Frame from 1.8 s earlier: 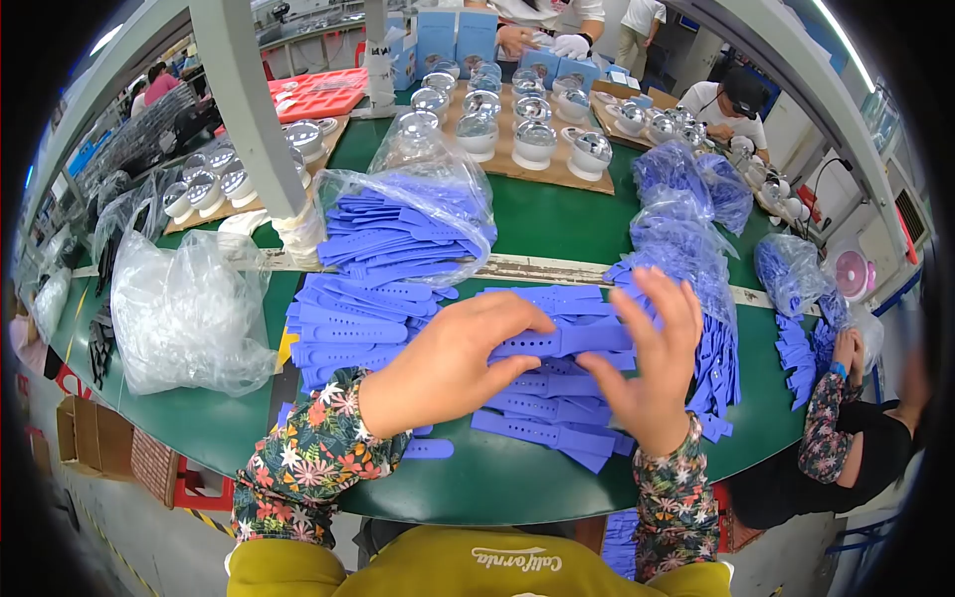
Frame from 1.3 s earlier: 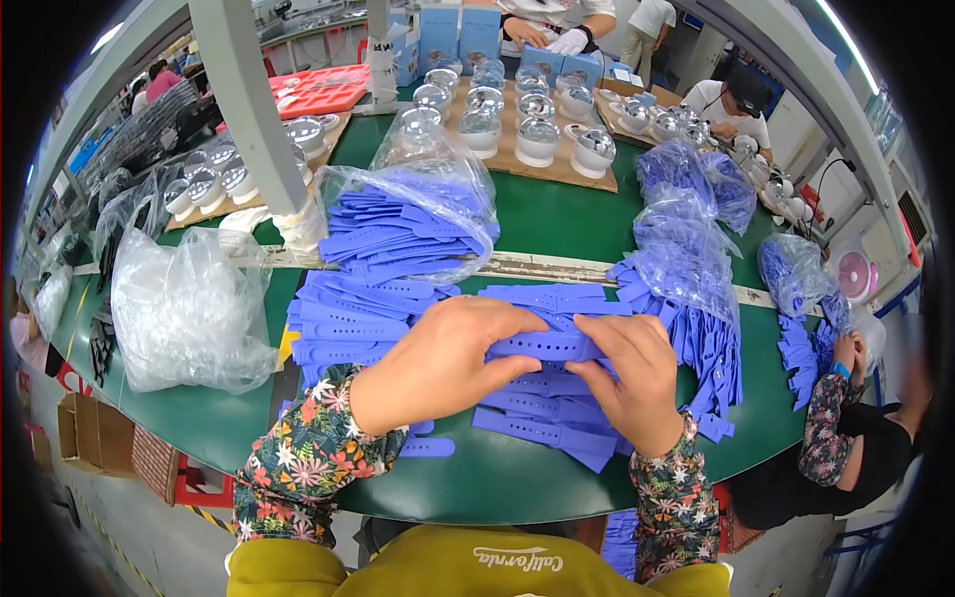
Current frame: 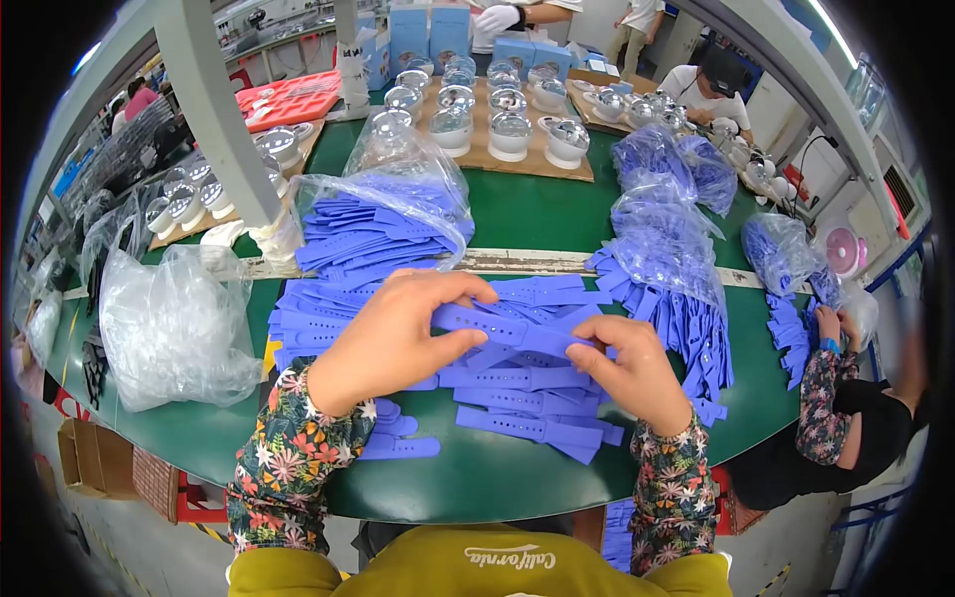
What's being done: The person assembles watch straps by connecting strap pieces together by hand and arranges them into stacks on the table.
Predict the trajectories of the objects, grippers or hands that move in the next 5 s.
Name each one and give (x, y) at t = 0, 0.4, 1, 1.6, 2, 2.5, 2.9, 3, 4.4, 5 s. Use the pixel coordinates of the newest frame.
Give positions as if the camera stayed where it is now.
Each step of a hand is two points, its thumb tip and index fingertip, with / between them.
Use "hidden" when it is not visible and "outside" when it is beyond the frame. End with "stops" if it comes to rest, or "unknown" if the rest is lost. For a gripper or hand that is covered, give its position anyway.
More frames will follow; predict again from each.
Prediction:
assembled blue watch strap: (522, 333) (533, 311) (537, 308) (528, 355) (531, 367) (544, 379) (549, 261) (558, 252) (586, 317) (615, 330)
left hand: (478, 339)/(486, 305) (460, 294)/(489, 268) (474, 307)/(494, 272) (487, 355)/(488, 333) (428, 329)/(432, 310) (485, 399)/(500, 364) (502, 285)/(500, 213) (520, 295)/(502, 229) (547, 286)/(559, 265) (566, 297)/(564, 283)
right hand: (573, 352)/(573, 340) (585, 322)/(566, 343) (596, 317)/(572, 329) (587, 340)/(598, 342) (598, 342)/(610, 333) (593, 368)/(596, 351) (600, 321)/(595, 317) (589, 319)/(585, 317) (575, 422)/(576, 416) (611, 418)/(614, 413)

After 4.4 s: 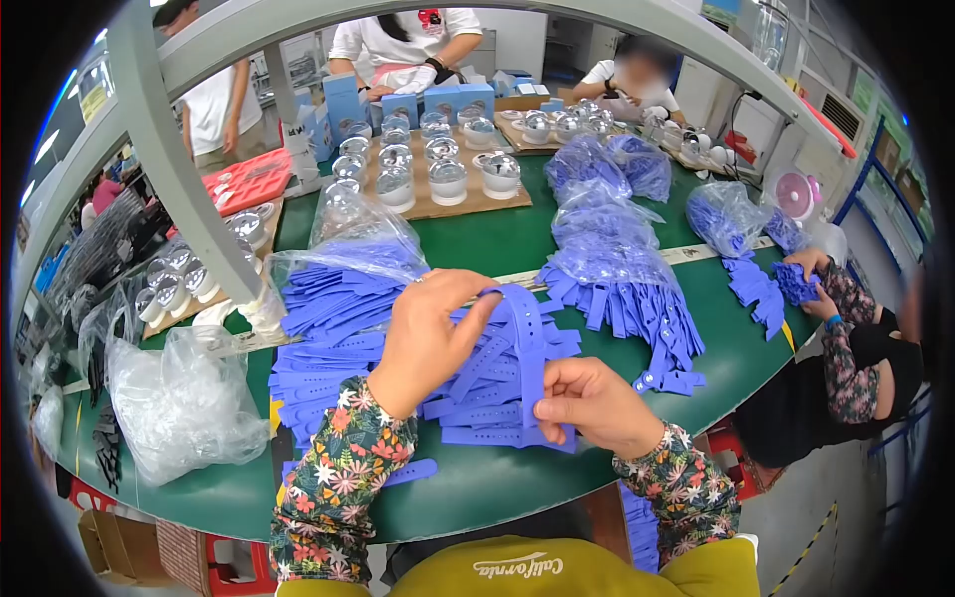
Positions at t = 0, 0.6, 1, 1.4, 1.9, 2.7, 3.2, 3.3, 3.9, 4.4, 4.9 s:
assembled blue watch strap: (525, 321) (551, 325) (551, 298) (558, 301) (506, 340) (476, 331) hidden hidden hidden hidden hidden
blue perforated strap piece: hidden hidden hidden hidden hidden hidden hidden hidden (386, 403) (422, 331) (438, 353)
blue strap piece with stud: hidden hidden hidden hidden hidden hidden hidden hidden (650, 373) (652, 371) (498, 350)
left hand: (485, 303)/(491, 285) (503, 309)/(499, 297) (495, 305)/(489, 297) (495, 307)/(489, 299) (433, 355)/(430, 352) (517, 435)/(510, 397) (477, 439)/(472, 401) (382, 423)/(377, 401) (381, 423)/(378, 408) (421, 345)/(431, 342) (427, 377)/(426, 346)
right hand: (532, 407)/(534, 403) (558, 395)/(562, 392) (586, 360)/(565, 367) (584, 374)/(568, 366) (567, 328)/(564, 338) (510, 346)/(499, 320) (493, 323)/(479, 306) (520, 305)/(505, 283) (652, 380)/(645, 363) (663, 360)/(655, 348) (492, 375)/(480, 334)

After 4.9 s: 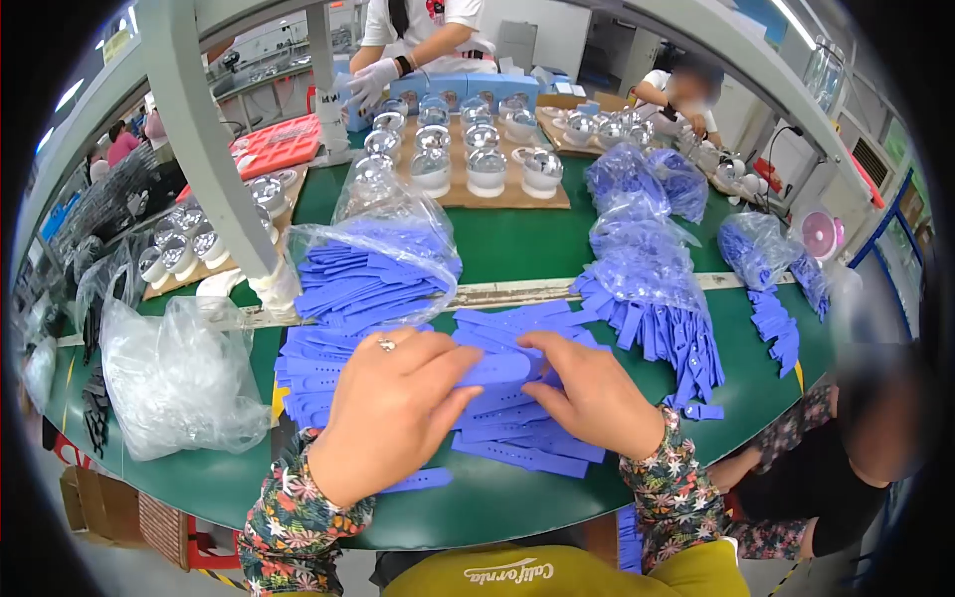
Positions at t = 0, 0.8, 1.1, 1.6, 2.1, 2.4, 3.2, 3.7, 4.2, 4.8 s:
blue perforated strap piece: (485, 369) (498, 398) (483, 391) (488, 392) (489, 395) (494, 376) hidden hidden hidden hidden
blue strap piece with stud: (540, 366) (533, 397) (534, 398) (535, 400) (535, 400) (532, 379) hidden hidden hidden hidden
blue perforated strap piece: hidden hidden hidden hidden hidden hidden (419, 379) (498, 362) (506, 374) (487, 402)
blue strap piece with stud: hidden hidden hidden hidden hidden hidden (662, 401) (633, 332) (552, 381) (513, 400)
left hand: (469, 393)/(474, 360) (497, 418)/(505, 378) (480, 408)/(482, 376) (486, 404)/(491, 384) (494, 416)/(494, 396) (399, 458)/(406, 440) (414, 378)/(426, 376) (479, 371)/(484, 367) (487, 388)/(490, 366) (483, 412)/(471, 403)
right hand: (530, 391)/(523, 346) (526, 415)/(506, 341) (530, 417)/(510, 340) (520, 423)/(499, 352) (529, 407)/(511, 369) (542, 378)/(531, 367) (672, 411)/(668, 394) (635, 315)/(624, 308) (543, 402)/(533, 358) (525, 418)/(511, 381)

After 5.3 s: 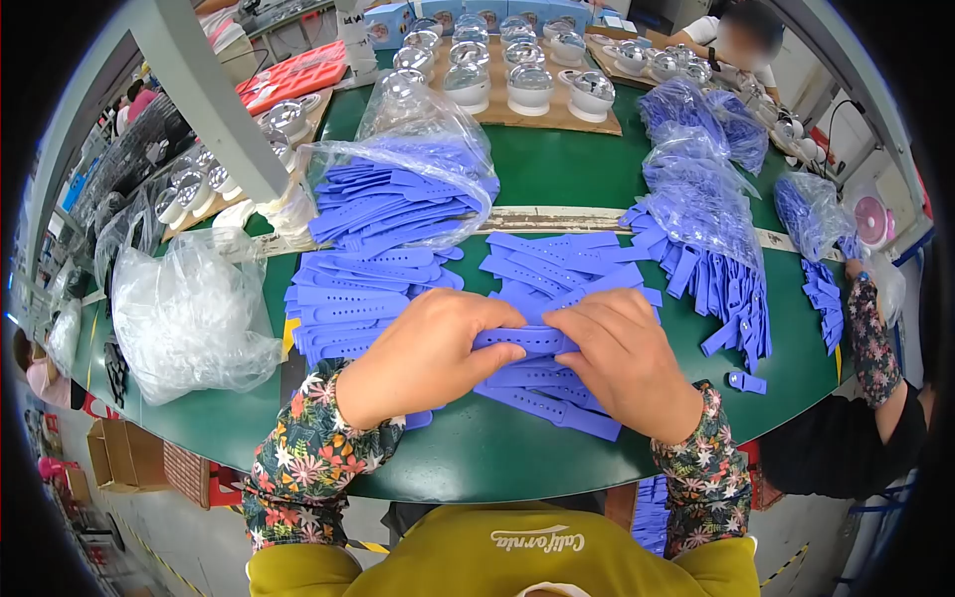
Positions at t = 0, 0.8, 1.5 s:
left hand: (517, 356)/(515, 329) (512, 345)/(519, 302) (362, 411)/(365, 393)
right hand: (565, 363)/(555, 318) (576, 340)/(576, 327) (737, 317)/(739, 300)

